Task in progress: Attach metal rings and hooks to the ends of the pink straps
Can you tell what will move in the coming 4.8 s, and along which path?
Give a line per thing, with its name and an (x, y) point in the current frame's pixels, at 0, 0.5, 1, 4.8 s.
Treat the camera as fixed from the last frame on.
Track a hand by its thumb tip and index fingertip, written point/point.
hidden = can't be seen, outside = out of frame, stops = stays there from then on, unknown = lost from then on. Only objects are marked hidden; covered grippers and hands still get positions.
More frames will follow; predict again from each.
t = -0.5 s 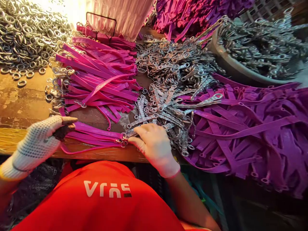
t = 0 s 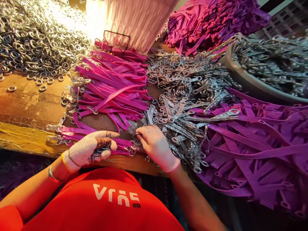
handful of metal rings: (100, 153) (103, 151) (108, 148) (95, 146)
pink strap with clasp: (79, 130) (82, 127) (85, 126) (83, 123)
left hand: (113, 140)/(118, 136) (117, 139)/(112, 144) (125, 128)/(116, 135) (105, 123)/(114, 131)
right hand: (138, 134)/(135, 133) (116, 142)/(111, 137) (122, 148)/(122, 151) (174, 119)/(169, 115)

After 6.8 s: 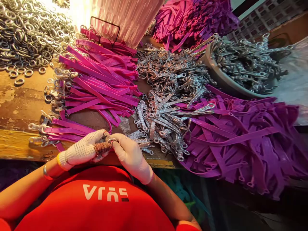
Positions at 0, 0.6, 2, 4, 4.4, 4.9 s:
handful of metal rings: (98, 156) (94, 155) hidden (85, 146) (88, 149) hidden
flat silver metal link: hidden hidden hidden (153, 124) (146, 125) (131, 132)
left hand: (116, 143)/(109, 146) (114, 142)/(106, 152) (131, 109)/(127, 109) (89, 118)/(101, 125) (101, 131)/(105, 135) (120, 126)/(121, 127)
right hand: (113, 142)/(107, 141) (117, 148)/(109, 137) (143, 132)/(140, 125) (157, 115)/(150, 112) (146, 110)/(141, 110) (129, 130)/(124, 127)

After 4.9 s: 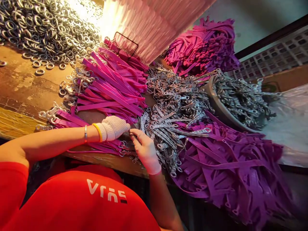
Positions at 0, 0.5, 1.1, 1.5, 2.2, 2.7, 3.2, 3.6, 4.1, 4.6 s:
handful of metal rings: hidden hidden (100, 160) (105, 154) (112, 146) hidden hidden hidden hidden hidden
flat silver metal link: (133, 137) (128, 136) (119, 155) (119, 140) hidden hidden hidden hidden hidden hidden
flat silver metal link: hidden hidden hidden hidden hidden hidden hidden (153, 133) (133, 141) (125, 151)
left hand: (124, 130)/(124, 131) (121, 135)/(121, 138) (120, 144)/(113, 151) (110, 130)/(111, 132) (114, 145)/(114, 146) (118, 145)/(116, 150) (117, 144)/(122, 148) (114, 144)/(122, 145) (120, 142)/(120, 146) (121, 143)/(118, 148)
right hand: (132, 136)/(127, 131) (131, 138)/(127, 131) (117, 152)/(117, 154) (119, 140)/(119, 138) (124, 140)/(121, 139) (122, 147)/(123, 142) (122, 148)/(128, 149) (153, 128)/(152, 126) (136, 142)/(135, 133) (121, 150)/(121, 143)

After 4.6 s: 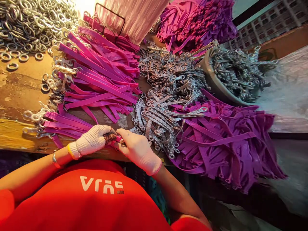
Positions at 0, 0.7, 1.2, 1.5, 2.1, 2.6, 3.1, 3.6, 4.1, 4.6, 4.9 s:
pink strap with clasp: (90, 114) (91, 116) (94, 115) (93, 114) (94, 114) (95, 116) (94, 117) (94, 121) (95, 117) (96, 118) (94, 115)
flat silver metal link: (122, 142) (121, 143) (123, 143) (124, 142) (142, 168) (131, 146) (126, 145) (127, 139) (120, 137) hidden hidden
left hand: (116, 136)/(114, 141) (119, 139)/(114, 145) (116, 139)/(114, 143) (116, 136)/(113, 141) (119, 136)/(114, 140) (124, 142)/(120, 143) (110, 142)/(110, 145) (106, 147)/(113, 142) (113, 138)/(114, 141) (108, 141)/(109, 145) (114, 140)/(120, 133)
right hand: (118, 142)/(117, 136) (118, 141)/(117, 137) (113, 143)/(119, 139) (117, 147)/(119, 140) (126, 145)/(122, 143) (124, 147)/(122, 138) (124, 141)/(122, 136) (123, 135)/(123, 132) (120, 140)/(118, 127) (116, 145)/(116, 143) (121, 150)/(120, 140)

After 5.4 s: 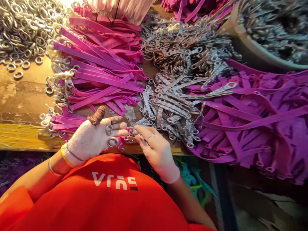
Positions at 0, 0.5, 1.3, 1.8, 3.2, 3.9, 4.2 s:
handful of metal rings: (112, 138) (104, 145) (115, 146) hidden hidden hidden hidden
pink strap with clasp: hidden hidden (100, 117) (96, 108) (100, 113) stops
left hand: (108, 106)/(126, 121) (121, 124)/(126, 122) (115, 145)/(119, 146) (123, 120)/(122, 124) (116, 132)/(116, 135) (116, 134)/(118, 138) (126, 132)/(127, 125)
right hand: (138, 137)/(133, 128) (131, 132)/(124, 121) (125, 144)/(131, 147) (132, 127)/(127, 129) (124, 126)/(120, 121) (123, 137)/(128, 136) (134, 121)/(140, 122)

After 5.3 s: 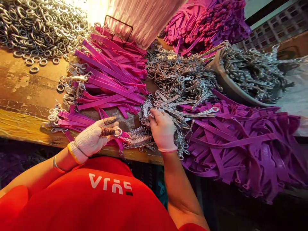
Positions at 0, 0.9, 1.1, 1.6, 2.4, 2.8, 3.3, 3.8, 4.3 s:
handful of metal rings: (107, 139) (113, 146) hidden hidden hidden hidden hidden hidden hidden
pink strap with clasp: hidden hidden hidden hidden (112, 92) (105, 102) (106, 101) (104, 102) (98, 123)
flat silver metal link: (147, 112) (129, 134) (137, 128) (151, 114) (133, 125) (126, 128) (128, 129) (122, 134) (130, 137)
left hand: (117, 132)/(116, 119) (130, 131)/(130, 127) unknown
right hand: (151, 117)/(148, 111) (126, 138)/(128, 144) (136, 130)/(134, 132) (156, 117)/(152, 110) (136, 125)/(131, 118) (129, 128)/(126, 124) (125, 131)/(125, 119) (121, 135)/(127, 134) (129, 142)/(130, 133)

